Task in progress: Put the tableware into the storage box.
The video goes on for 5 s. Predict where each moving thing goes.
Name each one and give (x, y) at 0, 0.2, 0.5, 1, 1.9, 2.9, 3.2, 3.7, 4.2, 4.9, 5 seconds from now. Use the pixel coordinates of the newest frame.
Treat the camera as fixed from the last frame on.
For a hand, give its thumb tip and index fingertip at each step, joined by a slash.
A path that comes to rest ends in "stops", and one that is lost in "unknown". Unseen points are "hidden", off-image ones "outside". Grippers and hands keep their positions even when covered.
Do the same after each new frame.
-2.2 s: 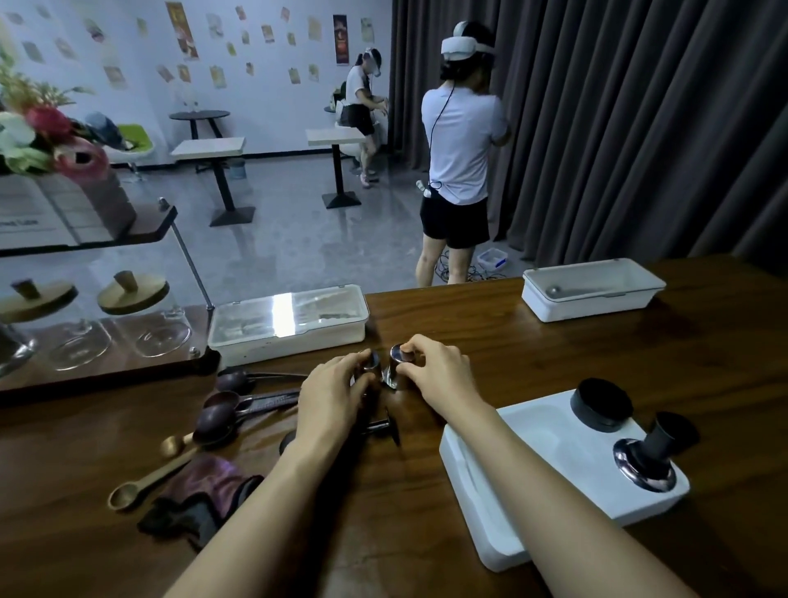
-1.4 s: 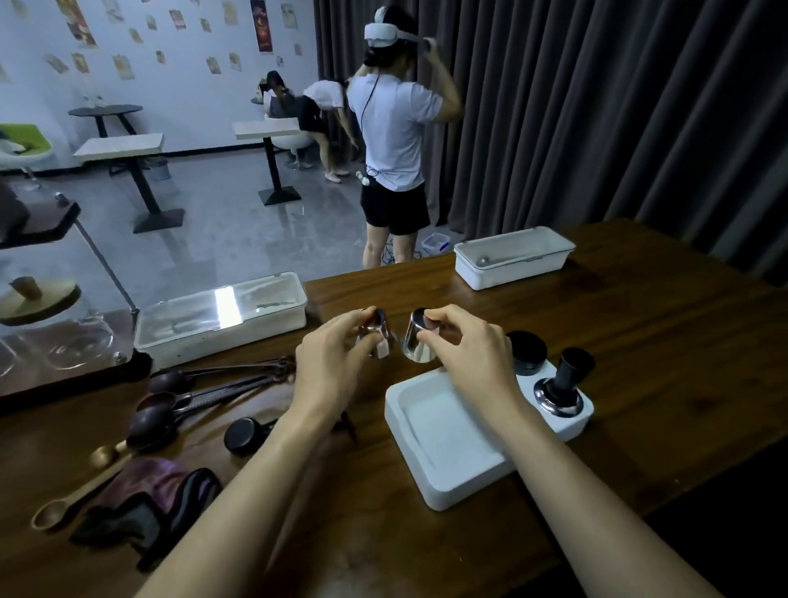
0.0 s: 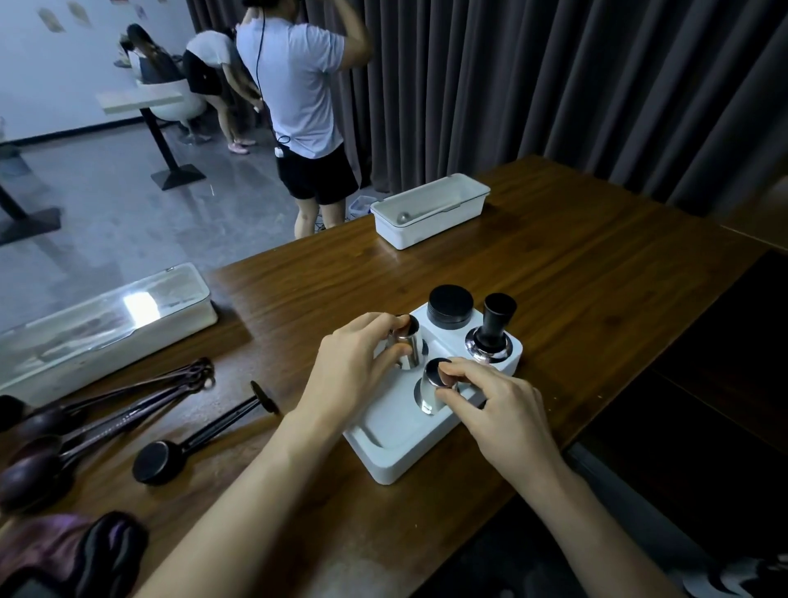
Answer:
black coffee scoop with tamper end: (203, 435) (203, 435) (203, 435) (203, 435) (203, 435) (203, 435) (214, 427) (234, 420) (232, 412) (419, 347) (417, 352)
left hand: (406, 346)/(402, 329) (405, 346)/(402, 329) (401, 353)/(399, 334) (401, 362)/(412, 327) (387, 371)/(372, 322) (263, 433)/(236, 418) (240, 433)/(220, 406) (248, 409)/(239, 404) (238, 419)/(230, 395) (410, 354)/(405, 334) (412, 358)/(403, 338)
right hand: (441, 392)/(443, 369) (441, 392)/(442, 366) (441, 394)/(444, 367) (439, 396)/(441, 375) (435, 393)/(447, 382) (531, 369)/(508, 331) (528, 360)/(511, 332) (520, 361)/(509, 334) (518, 359)/(506, 328) stops

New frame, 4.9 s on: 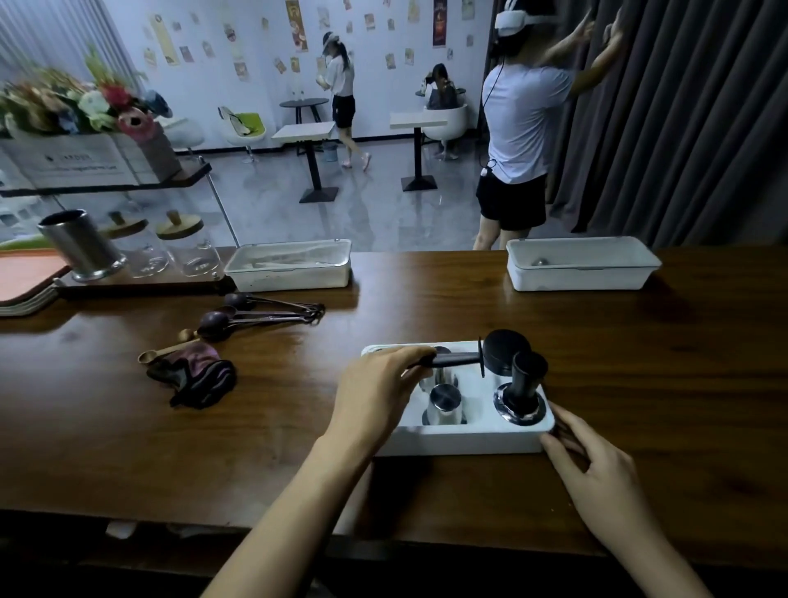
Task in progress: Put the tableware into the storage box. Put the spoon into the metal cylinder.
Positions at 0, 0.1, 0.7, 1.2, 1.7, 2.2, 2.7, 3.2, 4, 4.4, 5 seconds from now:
small steel shaker: (437, 367) (437, 367) (437, 367) (437, 367) (437, 367) (437, 363) (431, 338) (420, 247) stops
small steel shaker: (445, 404) (445, 404) (445, 404) (445, 404) (445, 404) (445, 404) (438, 374) (421, 271) (416, 263) stops
black coffee scoop with tamper end: (431, 360) (429, 364) (424, 381) (422, 384) (420, 385) (422, 389) (417, 359) (406, 264) stops
white organizer tray with coffee tools: (456, 398) (456, 398) (456, 398) (456, 398) (456, 398) (454, 398) (450, 370) (434, 276) stops
left hand: (428, 365)/(432, 346) (429, 370)/(432, 350) (428, 387)/(423, 378) (423, 397)/(419, 385) (404, 391)/(391, 376) (408, 419)/(368, 374) (401, 396)/(362, 342) (396, 279)/(366, 255) (396, 271)/(374, 257) (384, 290)/(350, 259) (283, 381)/(279, 360)
right hand: (540, 435)/(544, 398) (542, 435)/(543, 398) (549, 435)/(548, 401) (549, 434)/(548, 402) (549, 432)/(549, 390) (513, 424)/(533, 364) (492, 396)/(513, 343) (463, 288)/(482, 256) (449, 272)/(470, 250) (455, 301)/(485, 277) (461, 320)/(468, 309)

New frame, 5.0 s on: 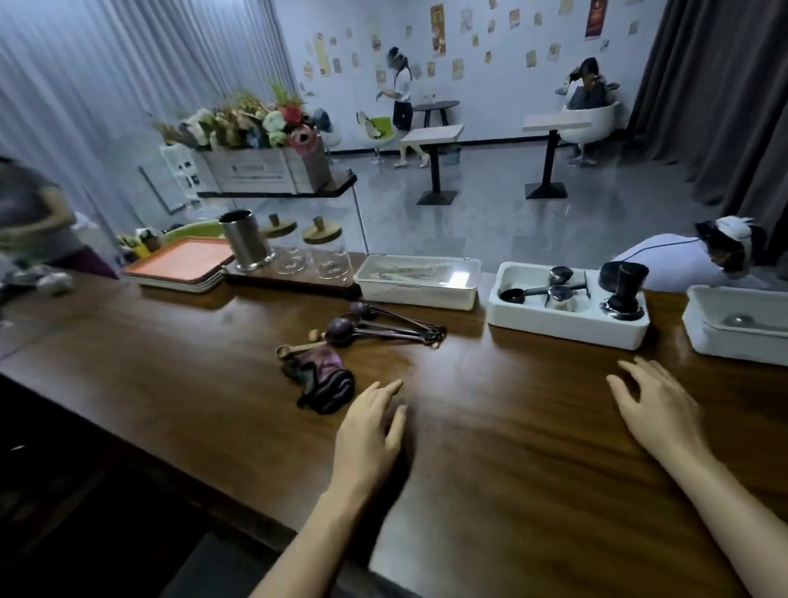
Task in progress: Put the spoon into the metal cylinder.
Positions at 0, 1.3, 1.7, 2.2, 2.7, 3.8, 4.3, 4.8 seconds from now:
steel cylinder holder: (246, 240) (246, 240) (246, 240) (246, 241) (222, 266) (246, 362) (258, 369) (283, 367)
purple and black cloth: (320, 376) (320, 376) (320, 376) (320, 376) (320, 376) (311, 370) (460, 382) (546, 399)
left hand: (402, 409)/(399, 384) (187, 362)/(185, 346) (200, 275)/(202, 261) (230, 235)/(234, 221) (197, 266)/(199, 241) (232, 390)/(214, 332) (249, 398)/(227, 338) (278, 394)/(256, 338)
right hand: (614, 378)/(624, 365) (224, 361)/(219, 346) (215, 278)/(229, 262) (229, 233)/(255, 215) (207, 267)/(223, 239) (300, 390)/(310, 356) (463, 402)/(465, 376) (431, 357)/(436, 334)

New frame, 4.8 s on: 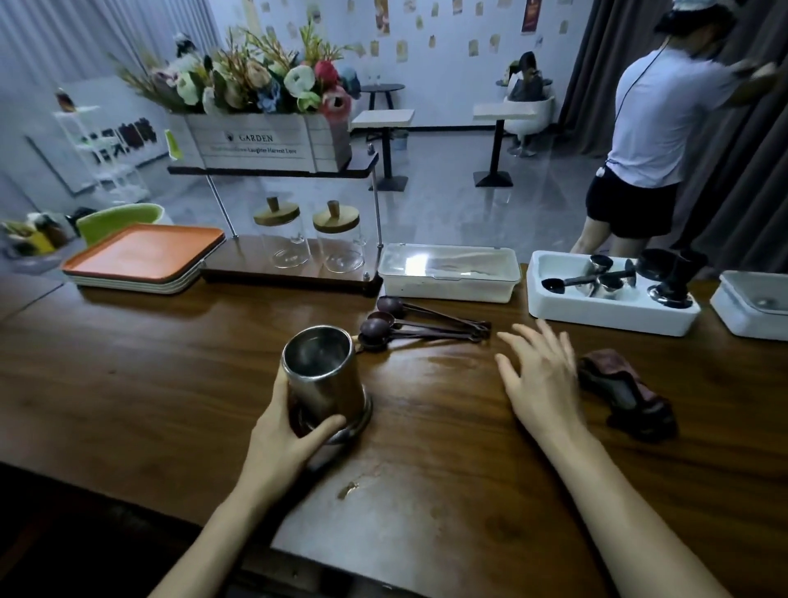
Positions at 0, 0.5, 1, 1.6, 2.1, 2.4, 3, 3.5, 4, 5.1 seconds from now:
long dark plastic spoon: (415, 329) (411, 326) (413, 312) (363, 266) (340, 297) (334, 322) (314, 321) stops
long dark plastic spoon: hidden hidden hidden hidden hidden hidden (406, 309) (406, 309) (406, 309) (425, 317)
left hand: (344, 420)/(295, 352) (343, 423)/(299, 350) (337, 414)/(277, 339) (336, 378)/(302, 323) (334, 377)/(302, 322) (334, 378)/(299, 319) (327, 376)/(299, 319) (325, 378)/(305, 322) (336, 384)/(305, 326) (344, 386)/(316, 324)
right hand: (501, 358)/(502, 333) (408, 336)/(403, 327) (406, 311)/(397, 302) (362, 253)/(364, 239) (342, 282)/(341, 278) (335, 308)/(331, 318) (327, 333)/(330, 340) (331, 330)/(328, 330) (402, 314)/(396, 311) (434, 320)/(418, 310)

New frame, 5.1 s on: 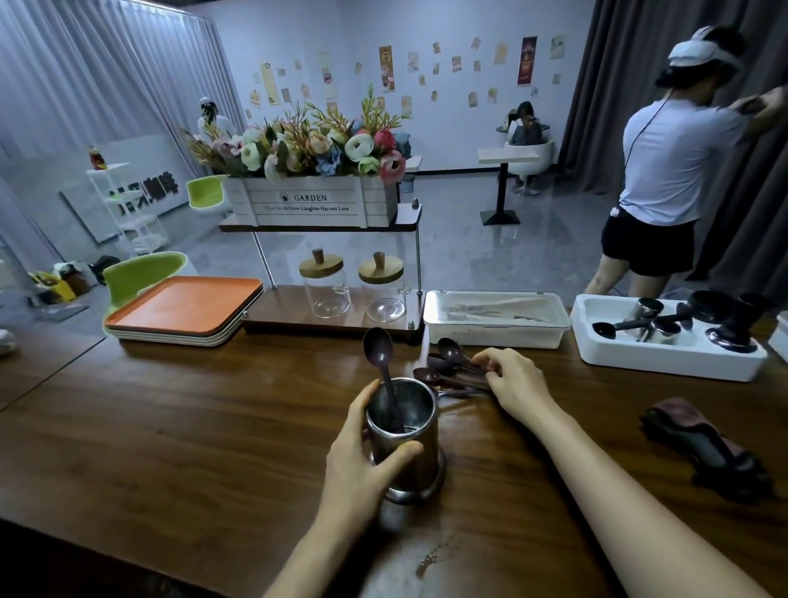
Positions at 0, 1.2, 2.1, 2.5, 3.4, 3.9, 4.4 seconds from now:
long dark plastic spoon: (483, 369) (436, 351) (413, 376) (391, 372) stops
long dark maroon plastic spoon: hidden hidden hidden (478, 379) (475, 377) (479, 378) (450, 342)
left hand: (421, 451)/(384, 383) (422, 447)/(381, 382) (420, 446)/(378, 384) (422, 439)/(373, 380) (426, 433)/(373, 380) (425, 433)/(372, 380) (385, 429)/(370, 384)
right hand: (490, 371)/(472, 360) (439, 344)/(432, 319) (415, 380)/(423, 381) (459, 372)/(453, 370) (480, 367)/(468, 365) (476, 370)/(471, 371) (454, 329)/(455, 314)

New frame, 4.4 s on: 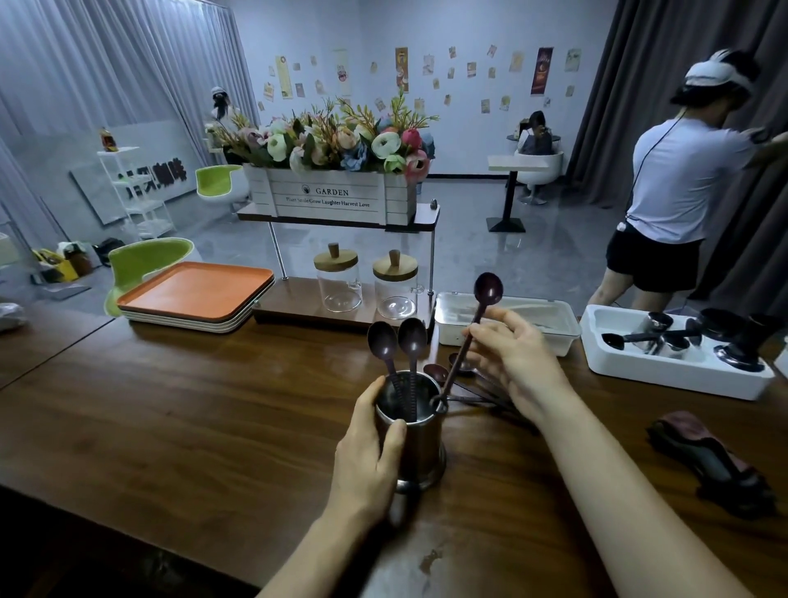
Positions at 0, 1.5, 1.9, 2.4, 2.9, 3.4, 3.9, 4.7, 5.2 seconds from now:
long dark maroon plastic spoon: (467, 342) (418, 363) stops
long dark plastic spoon: (495, 388) (492, 382) (492, 385) (481, 362) (461, 338) (442, 357) (423, 364) stops
left hand: (400, 421)/(386, 378) (418, 428)/(387, 382) (418, 430)/(388, 385) (422, 427)/(392, 384) (410, 421)/(390, 385) (410, 422)/(385, 384) (408, 419)/(383, 383) (415, 422)/(384, 385) (412, 427)/(372, 396)
right hand: (471, 328)/(473, 314) (488, 386)/(488, 372) (502, 387)/(494, 377) (476, 357)/(466, 356) (464, 325)/(462, 326) (448, 351)/(446, 340) (432, 367)/(432, 370) (447, 374)/(435, 383) (472, 386)/(472, 371)

